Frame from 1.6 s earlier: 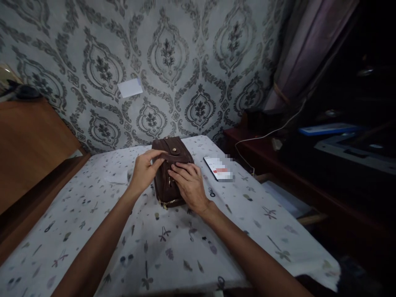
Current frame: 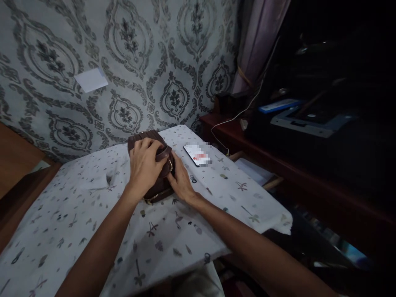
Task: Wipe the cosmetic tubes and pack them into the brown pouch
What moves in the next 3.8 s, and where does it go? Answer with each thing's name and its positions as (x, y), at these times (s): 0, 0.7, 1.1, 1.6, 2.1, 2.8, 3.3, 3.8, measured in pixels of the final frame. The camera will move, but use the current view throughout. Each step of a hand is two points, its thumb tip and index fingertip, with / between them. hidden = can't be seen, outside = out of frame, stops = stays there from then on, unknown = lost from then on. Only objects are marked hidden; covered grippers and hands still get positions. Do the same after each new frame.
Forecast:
left hand: (165, 153)/(164, 149) (165, 156)/(163, 151) (159, 159)/(159, 151) (161, 157)/(162, 150) (164, 152)/(164, 151) (163, 160)/(165, 162) (158, 157)/(157, 158) (160, 164)/(162, 166)
right hand: (165, 169)/(170, 149) (164, 169)/(169, 150) (166, 169)/(168, 150) (166, 165)/(166, 149) (162, 167)/(167, 150) (159, 172)/(168, 147) (167, 161)/(165, 146) (167, 161)/(165, 146)

